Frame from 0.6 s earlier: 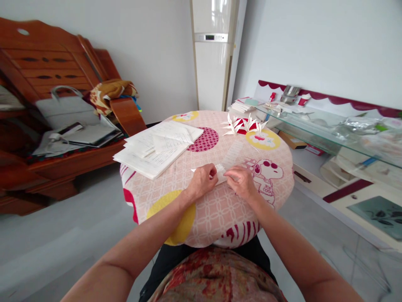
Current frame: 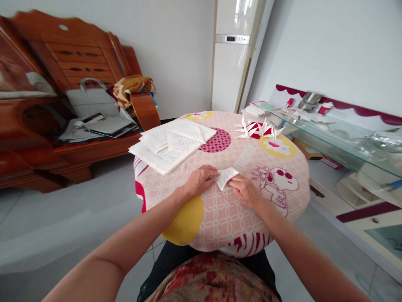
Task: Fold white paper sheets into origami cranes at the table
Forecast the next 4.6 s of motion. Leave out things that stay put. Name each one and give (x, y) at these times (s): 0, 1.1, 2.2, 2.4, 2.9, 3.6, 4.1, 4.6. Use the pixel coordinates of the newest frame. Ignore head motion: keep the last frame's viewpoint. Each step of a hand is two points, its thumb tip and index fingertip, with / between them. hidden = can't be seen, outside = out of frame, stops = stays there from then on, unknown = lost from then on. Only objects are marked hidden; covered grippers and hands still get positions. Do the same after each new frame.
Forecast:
right hand: (234, 187)/(224, 189) (221, 193)/(220, 189) (219, 182)/(219, 183) (226, 178)/(221, 178) (227, 174)/(225, 166) (224, 169)/(225, 172) (226, 169)/(224, 169) (224, 174)/(223, 171)

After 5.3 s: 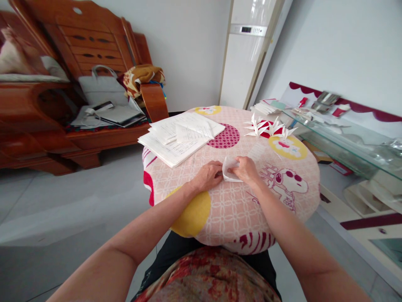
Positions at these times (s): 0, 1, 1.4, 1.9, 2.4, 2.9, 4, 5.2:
white paper being folded into a crane: (229, 170) (229, 173) (234, 172) (232, 176) (226, 172) (228, 173) (227, 173) (236, 177)
left hand: (221, 176)/(226, 177) (222, 175)/(226, 178) (222, 175)/(228, 174) (223, 172)/(243, 168) (215, 173)/(219, 172) (221, 172)/(223, 173) (217, 165)/(219, 169) (239, 180)/(250, 169)
right hand: (228, 170)/(231, 164) (233, 168)/(231, 171) (240, 167)/(233, 167) (237, 177)/(231, 174) (235, 179)/(232, 181) (236, 179)/(232, 184) (237, 181)/(235, 186) (236, 180)/(233, 183)

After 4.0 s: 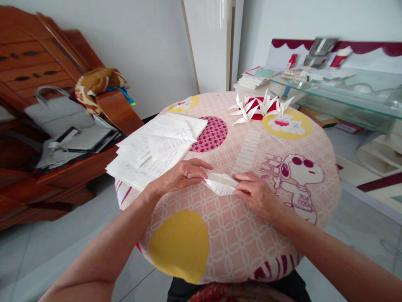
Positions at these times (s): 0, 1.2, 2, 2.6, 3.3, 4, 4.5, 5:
white paper being folded into a crane: (221, 184) (232, 187) (234, 186) (237, 187) (219, 183) stops
left hand: (205, 180)/(209, 182) (237, 195)/(247, 178) (226, 189)/(231, 184) (225, 189)/(233, 187) (213, 181)/(217, 172) (207, 175)/(207, 173) (207, 176)/(212, 176) (202, 172)/(205, 174)
right hand: (237, 189)/(235, 196) (235, 187)/(232, 193) (250, 186)/(243, 191) (258, 187)/(243, 187) (231, 210)/(224, 187) stops

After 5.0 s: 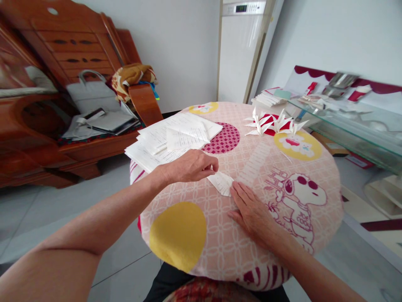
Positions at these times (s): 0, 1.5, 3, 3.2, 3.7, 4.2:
white paper being folded into a crane: (222, 183) (222, 182) (227, 188) (227, 187) stops
left hand: (211, 170)/(213, 173) (216, 171)/(212, 172) (227, 212)/(232, 184) (227, 213)/(232, 184) (227, 210)/(230, 184) (229, 205)/(232, 179)
right hand: (230, 211)/(228, 188) (225, 208)/(226, 188) (227, 210)/(227, 187) (228, 211)/(227, 188) (232, 216)/(231, 194) (237, 221)/(234, 198)

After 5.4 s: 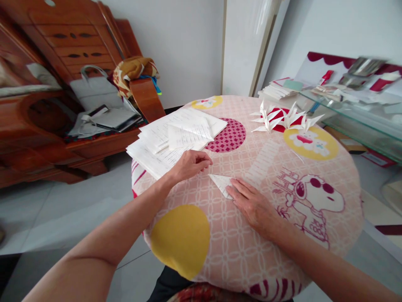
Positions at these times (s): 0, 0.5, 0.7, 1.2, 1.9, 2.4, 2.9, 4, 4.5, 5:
left hand: (210, 163)/(210, 166) (212, 174)/(209, 177) (213, 174)/(208, 178) (213, 172)/(206, 179) (209, 172)/(207, 178) (213, 173)/(206, 178) (212, 175)/(209, 177) (229, 219)/(232, 186) (223, 207)/(224, 180) (219, 191)/(225, 167)

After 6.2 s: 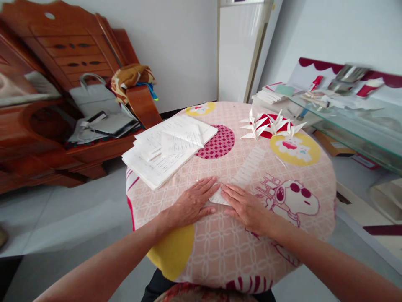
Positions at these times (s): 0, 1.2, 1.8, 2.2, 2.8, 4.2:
white paper being folded into a crane: (219, 195) (215, 191) (219, 177) (221, 165) stops
left hand: (217, 212)/(221, 186) (205, 195)/(203, 170) (211, 178)/(218, 172) (211, 164)/(219, 161) (215, 171)/(218, 169) (216, 167)/(216, 168)
right hand: (225, 210)/(219, 194) (235, 210)/(224, 202) (228, 181)/(222, 177) (226, 167)/(225, 172) (222, 170)/(221, 175) (221, 166)/(221, 173)

